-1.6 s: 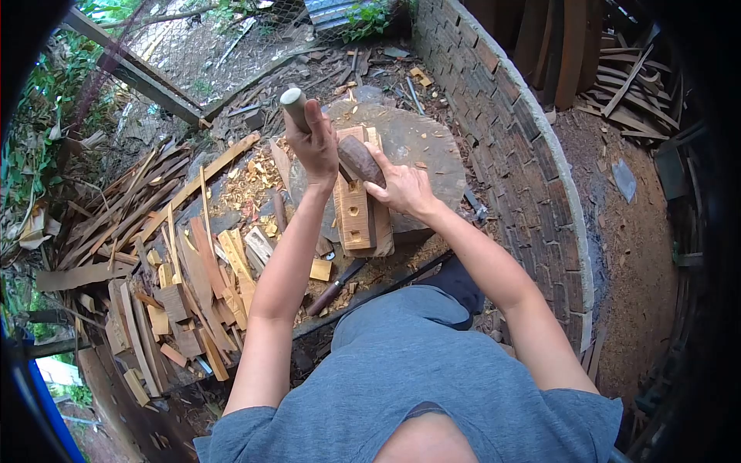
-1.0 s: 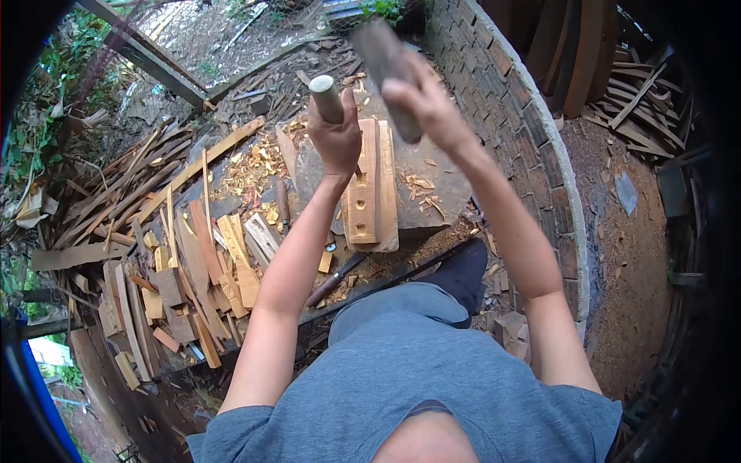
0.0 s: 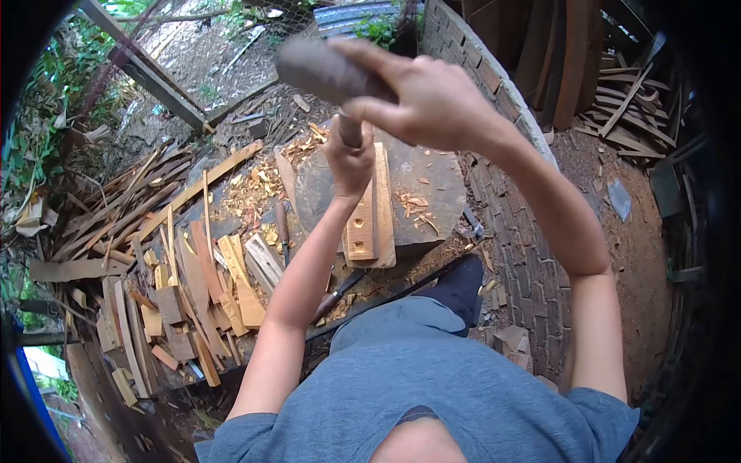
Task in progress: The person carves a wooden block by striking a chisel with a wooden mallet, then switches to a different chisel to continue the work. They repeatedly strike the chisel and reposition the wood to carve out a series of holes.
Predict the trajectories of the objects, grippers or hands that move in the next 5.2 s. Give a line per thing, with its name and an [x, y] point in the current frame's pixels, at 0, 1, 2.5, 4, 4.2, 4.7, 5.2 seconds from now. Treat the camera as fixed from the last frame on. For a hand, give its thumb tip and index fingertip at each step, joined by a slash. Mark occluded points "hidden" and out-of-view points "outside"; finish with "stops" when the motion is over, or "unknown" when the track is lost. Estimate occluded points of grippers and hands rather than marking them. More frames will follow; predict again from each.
dark wooden mallet: [336, 76] [362, 177] [363, 179] [363, 179] [363, 177] [366, 176] [411, 184]
narrow chisel with pale handle: [352, 145] [254, 240] [267, 242] [267, 242] [267, 242] hidden hidden
wide chisel with brown handle: [284, 235] [284, 235] [284, 235] [256, 237] [251, 246] [244, 217] [308, 161]
left hand: [368, 121]/[358, 123] [232, 214]/[245, 222] [329, 306]/[327, 288] [269, 242]/[261, 239] [257, 243]/[254, 241] [228, 199]/[237, 194] [296, 130]/[306, 149]
right hand: [357, 101]/[352, 41] [372, 198]/[363, 155] [367, 196]/[367, 153] [366, 195]/[369, 154] [366, 196]/[370, 154] [369, 193]/[375, 152] [413, 185]/[417, 165]

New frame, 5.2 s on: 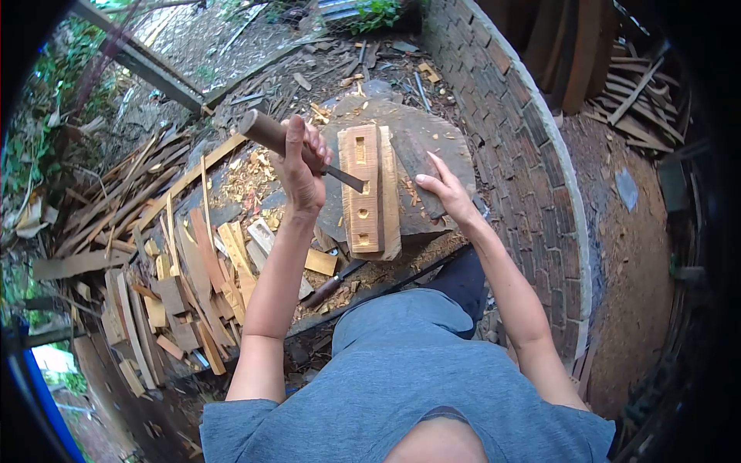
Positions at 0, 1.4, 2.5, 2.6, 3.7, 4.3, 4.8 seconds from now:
dark wooden mallet: [419, 174] [414, 185] [415, 188] [416, 188] [406, 185] [407, 203] [406, 203]
wide chisel with brown handle: [306, 153] [321, 152] [307, 162] [311, 161] [255, 201] [249, 182] [252, 257]
left hand: [291, 119]/[303, 140] [300, 139]/[305, 126] [285, 118]/[282, 139] [293, 118]/[288, 137] [181, 206]/[218, 186] [231, 148]/[243, 151] [284, 227]/[282, 213]
right hand: [421, 176]/[425, 152] [418, 190]/[423, 164] [418, 195]/[423, 168] [418, 196]/[422, 168] [406, 195]/[412, 166] [405, 215]/[412, 178] [403, 216]/[410, 181]

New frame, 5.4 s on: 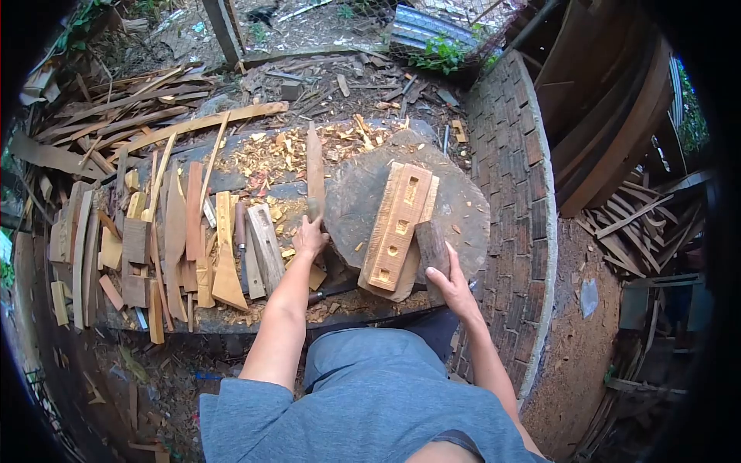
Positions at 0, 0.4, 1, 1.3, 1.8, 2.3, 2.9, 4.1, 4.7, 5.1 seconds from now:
dark wooden mallet: [434, 257] [434, 257] [433, 256] [432, 257] [433, 257] [433, 256] [432, 257] [493, 266] [425, 211] [425, 210]
narrow chisel with pale handle: [313, 229] [292, 233] [384, 179] [399, 187] [422, 209] [428, 222] [425, 234] hidden [398, 252] [431, 226]
left hand: [324, 235]/[321, 214] [297, 229]/[288, 216] [347, 108]/[352, 136] [378, 126]/[376, 150] [405, 152]/[397, 185] [427, 170]/[409, 189] [423, 186]/[410, 208] [436, 220]/[427, 216] [391, 214]/[383, 229] [417, 183]/[409, 200]

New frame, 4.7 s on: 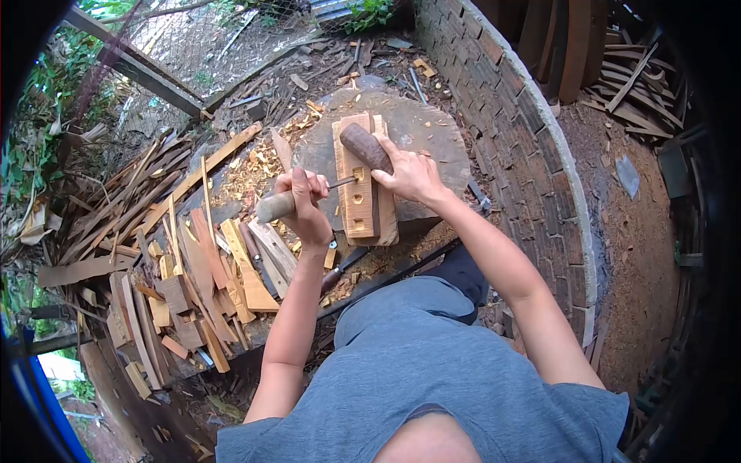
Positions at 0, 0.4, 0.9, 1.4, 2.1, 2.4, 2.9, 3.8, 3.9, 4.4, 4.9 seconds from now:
dark wooden mallet: [368, 150] [370, 150] [371, 150] [371, 149] [300, 101] [340, 92] [373, 143] stops
narrow chisel with pale handle: [308, 196] [305, 162] [312, 152] [319, 142] [310, 154] [307, 159] [290, 166] [309, 144] stops
left hand: [296, 168]/[301, 184] [288, 132]/[298, 148] [305, 121]/[314, 138] [329, 109]/[326, 129] [338, 124]/[329, 116] [308, 128]/[309, 145] [228, 149]/[259, 159] [292, 103]/[297, 124] [292, 102]/[298, 122] [319, 110]/[323, 128] [312, 107]/[313, 124]
right hand: [376, 175]/[379, 136] [374, 173]/[389, 141] [374, 172]/[389, 143] [373, 168]/[390, 138] [341, 145]/[329, 86] [352, 133]/[361, 94] [381, 168]/[395, 135] stops

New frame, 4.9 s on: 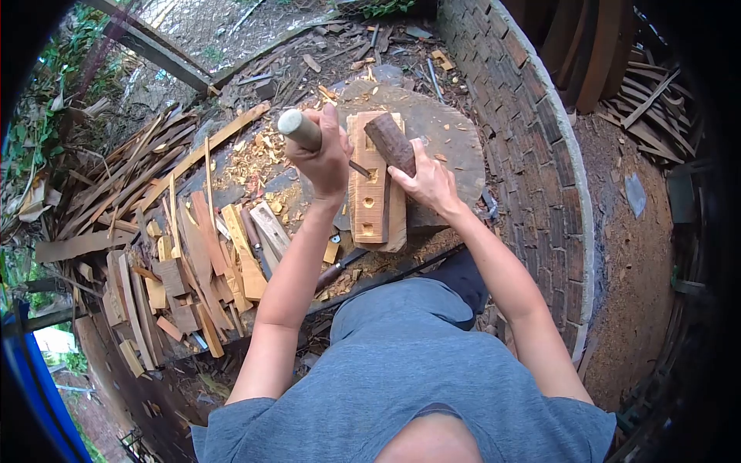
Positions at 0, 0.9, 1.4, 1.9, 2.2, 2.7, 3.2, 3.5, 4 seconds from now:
dark wooden mallet: [391, 145] [402, 152] [391, 146] [402, 47] [311, 61] [336, 103] [383, 141] stops
narrow chisel with pale handle: [325, 147] [342, 145] [333, 140] [349, 139] [340, 140] [340, 140] [306, 153] [307, 177] [322, 131]
left hand: [330, 107]/[330, 126] [360, 110]/[354, 125] [345, 104]/[344, 116] [368, 111]/[360, 123] [359, 126]/[353, 128] [365, 122]/[357, 117] [291, 116]/[294, 130] [260, 154]/[276, 166] [279, 98]/[304, 95]
right hand: [393, 171]/[415, 143] [390, 169]/[413, 140] [393, 170]/[415, 145] [383, 99]/[401, 41] [361, 141]/[378, 79] [366, 148]/[379, 91] [391, 170]/[408, 132] stops

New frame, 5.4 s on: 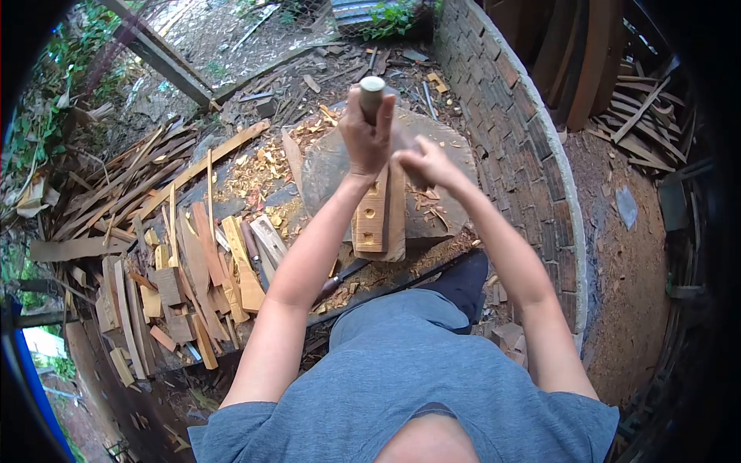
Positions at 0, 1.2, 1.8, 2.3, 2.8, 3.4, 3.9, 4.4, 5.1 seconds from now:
dark wooden mallet: [408, 156] [384, 157] [384, 158] [399, 131] [353, 32] [411, 38] [386, 148] [383, 161] [390, 169]
narrow chisel with pale handle: [372, 119] [340, 142] [340, 137] [346, 127] [353, 125] [378, 131] [350, 138] [366, 123] [373, 144]
left hand: [393, 97]/[375, 99] [350, 110]/[340, 119] [349, 105]/[339, 112] [358, 98]/[343, 102] [367, 107]/[352, 97] [391, 114]/[379, 107] [370, 111]/[356, 113] [401, 102]/[389, 118] [404, 120]/[393, 136]
right hand: [397, 153]/[410, 139] [393, 184]/[404, 147] [392, 184]/[407, 149] [393, 143]/[406, 124] [379, 88]/[390, 42] [406, 98]/[414, 47] [394, 174]/[406, 142] [391, 186]/[403, 148] [388, 184]/[405, 150]

